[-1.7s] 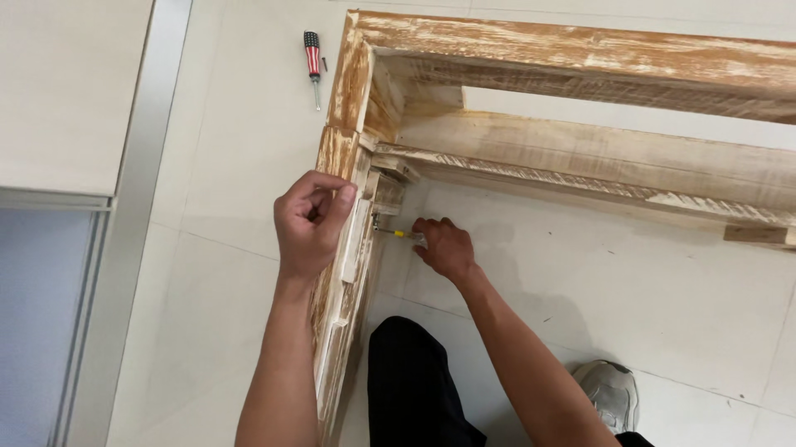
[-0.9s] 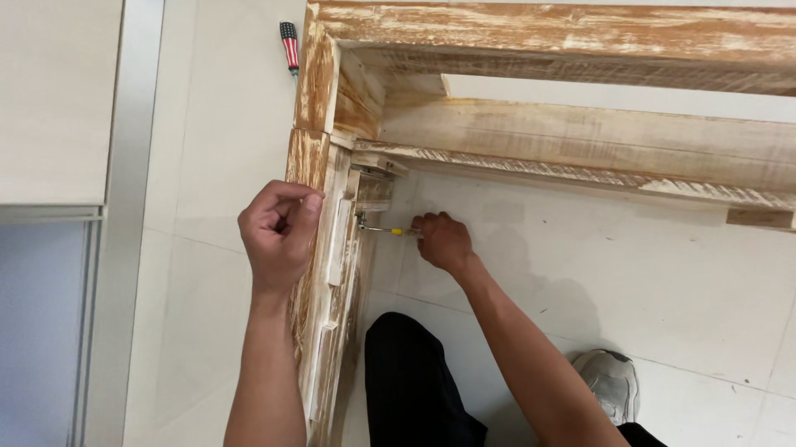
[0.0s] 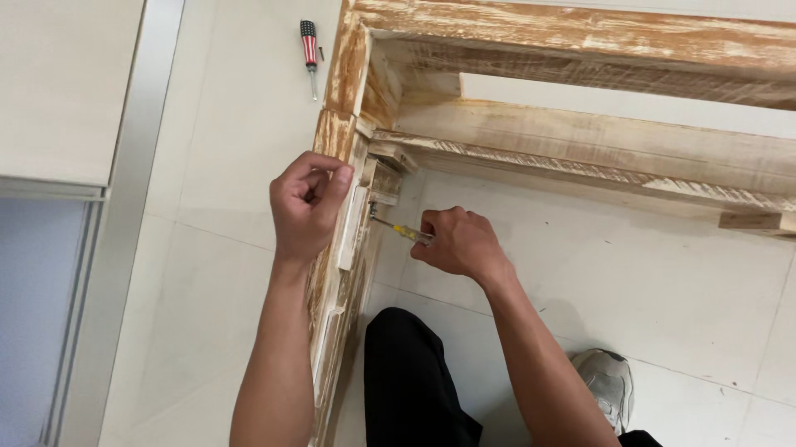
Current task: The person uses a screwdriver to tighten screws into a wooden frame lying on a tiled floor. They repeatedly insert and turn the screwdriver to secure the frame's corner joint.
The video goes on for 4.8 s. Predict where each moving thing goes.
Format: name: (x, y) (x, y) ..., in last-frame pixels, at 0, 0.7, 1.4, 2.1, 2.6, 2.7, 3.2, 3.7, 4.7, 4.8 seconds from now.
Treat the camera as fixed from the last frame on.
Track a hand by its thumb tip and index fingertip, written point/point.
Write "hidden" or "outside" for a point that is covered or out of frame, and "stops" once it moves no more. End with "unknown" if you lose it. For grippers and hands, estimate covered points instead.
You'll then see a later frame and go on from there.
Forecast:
yellow and clear-handled screwdriver: (403, 230) (400, 227) (402, 226) (406, 227) (402, 227) (401, 227) (400, 226) (416, 221) (400, 231) (397, 227)
left hand: (357, 168)/(357, 172) (356, 168)/(357, 172) (347, 169)/(348, 174) (343, 175)/(344, 179) (337, 173)/(341, 176) (327, 170)/(329, 175) (337, 169)/(339, 172) (351, 158)/(352, 164) (349, 165)/(350, 170) (349, 166)/(350, 171)
right hand: (425, 249)/(435, 242) (412, 242)/(416, 232) (425, 239)/(430, 229) (426, 239)/(427, 229) (417, 232)/(422, 225) (410, 230)/(414, 225) (420, 233)/(417, 220) (429, 237)/(437, 231) (412, 240)/(417, 232) (412, 238)/(413, 232)

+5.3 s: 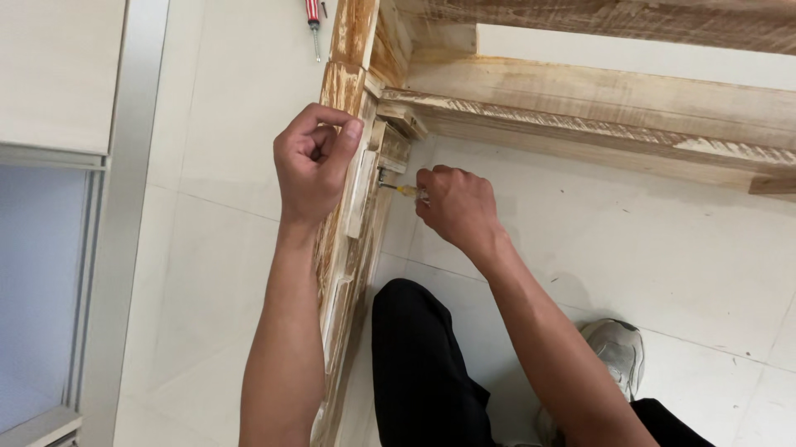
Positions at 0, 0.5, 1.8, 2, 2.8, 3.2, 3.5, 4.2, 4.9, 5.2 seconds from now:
yellow and clear-handled screwdriver: (408, 191) (410, 195) (424, 217) (425, 210) (399, 195) (397, 193) (395, 192) (394, 190) (405, 192) (407, 192)
right hand: (425, 204)/(426, 195) (440, 207)/(441, 198) (444, 219)/(446, 212) (443, 212)/(445, 206) (414, 212)/(419, 198) (409, 207)/(417, 196) (407, 199)/(406, 191) (415, 203)/(419, 196) (424, 205)/(431, 201) (428, 205)/(435, 201)

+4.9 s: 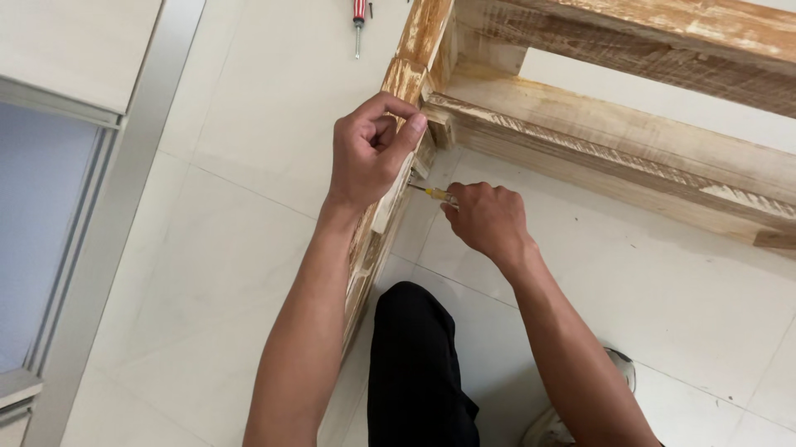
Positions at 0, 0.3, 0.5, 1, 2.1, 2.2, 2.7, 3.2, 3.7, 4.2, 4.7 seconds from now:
yellow and clear-handled screwdriver: (435, 194) (437, 194) (438, 195) (441, 197) (442, 201) (441, 200) (439, 199) (437, 199) (437, 197) (430, 202) (459, 220)
left hand: (422, 120)/(420, 124) (421, 120)/(420, 125) (422, 120)/(421, 125) (422, 119)/(421, 124) (419, 123)/(419, 128) (420, 122)/(419, 127) (421, 123)/(420, 128) (420, 122)/(420, 124) (421, 123)/(421, 125) (391, 157)/(426, 136) (390, 207)/(415, 186)
right hand: (453, 209)/(459, 206) (457, 210)/(462, 207) (461, 211)/(465, 209) (467, 212)/(466, 208) (465, 219)/(463, 212) (464, 217)/(462, 212) (460, 214)/(458, 209) (451, 209)/(451, 204) (445, 203)/(445, 198) (440, 227)/(446, 218) (423, 246)/(435, 229)

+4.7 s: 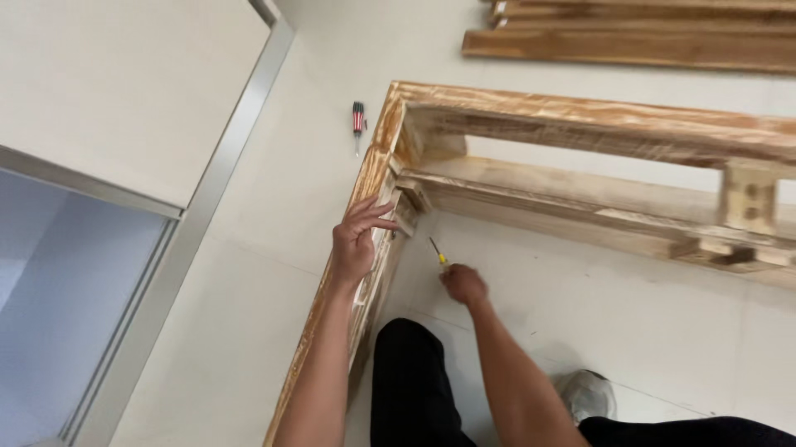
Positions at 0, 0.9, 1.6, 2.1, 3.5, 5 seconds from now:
yellow and clear-handled screwdriver: (443, 260) (443, 310) (419, 278) (425, 292) (423, 232) (428, 241)
left hand: (376, 230)/(391, 214) (429, 299)/(456, 267) (387, 297)/(404, 261) (420, 307)/(439, 266) (418, 204)/(418, 198) (408, 192)/(406, 188)
right hand: (414, 280)/(426, 271) (418, 318)/(420, 326) (387, 297)/(380, 294) (404, 326)/(403, 305) (434, 246)/(434, 241) (440, 246)/(441, 244)

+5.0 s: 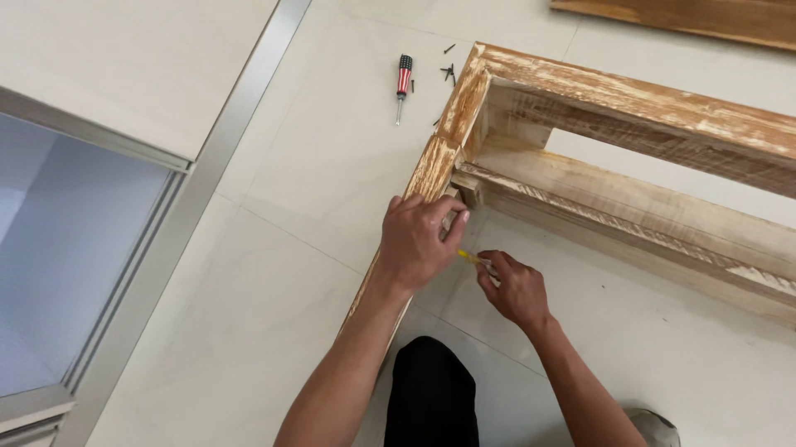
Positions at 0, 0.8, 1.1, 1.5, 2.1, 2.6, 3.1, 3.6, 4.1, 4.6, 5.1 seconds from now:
left hand: (466, 214)/(462, 207) (461, 219)/(459, 213) (463, 215)/(459, 208) (465, 217)/(461, 210) (463, 217)/(460, 212) (460, 221)/(457, 216) (460, 225)/(457, 220) (468, 230)/(466, 223) (437, 271)/(433, 265) (400, 364)/(400, 352) (371, 348)/(371, 325)
right hand: (483, 266)/(485, 263) (463, 267)/(466, 261) (471, 264)/(472, 255) (470, 265)/(470, 255) (494, 282)/(503, 272) (482, 281)/(488, 275) (483, 285)/(486, 277) (472, 268)/(476, 257) (469, 252)/(488, 248) (466, 259)/(473, 233) (479, 276)/(485, 271)

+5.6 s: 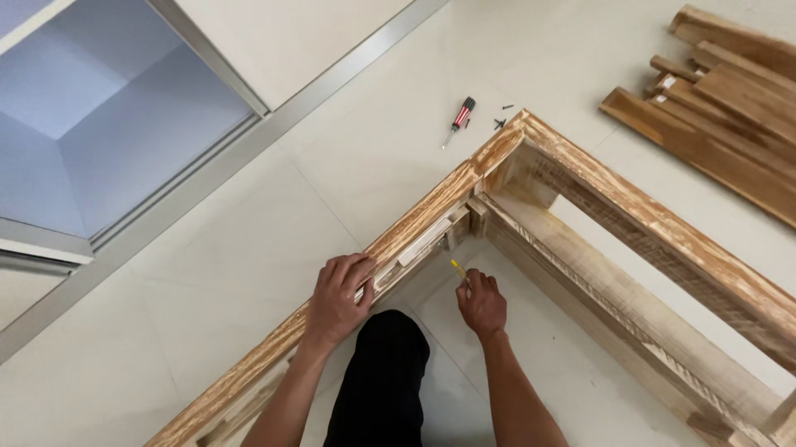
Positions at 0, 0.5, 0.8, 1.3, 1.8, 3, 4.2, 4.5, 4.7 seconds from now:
yellow and clear-handled screwdriver: (458, 268) (450, 262) (450, 262) (449, 262) (452, 264) (457, 266) (451, 261) (448, 251) hidden
left hand: (372, 279)/(375, 263) (387, 278)/(395, 264) (399, 261)/(408, 234) (400, 255)/(407, 230) (404, 259)/(410, 232) stops
right hand: (466, 282)/(468, 277) (459, 277)/(460, 275) (460, 278)/(460, 276) (457, 273)/(457, 265) (460, 277)/(461, 272) (457, 279)/(457, 272) (456, 275)/(459, 274) (442, 272)/(444, 249) (448, 255)/(444, 249)

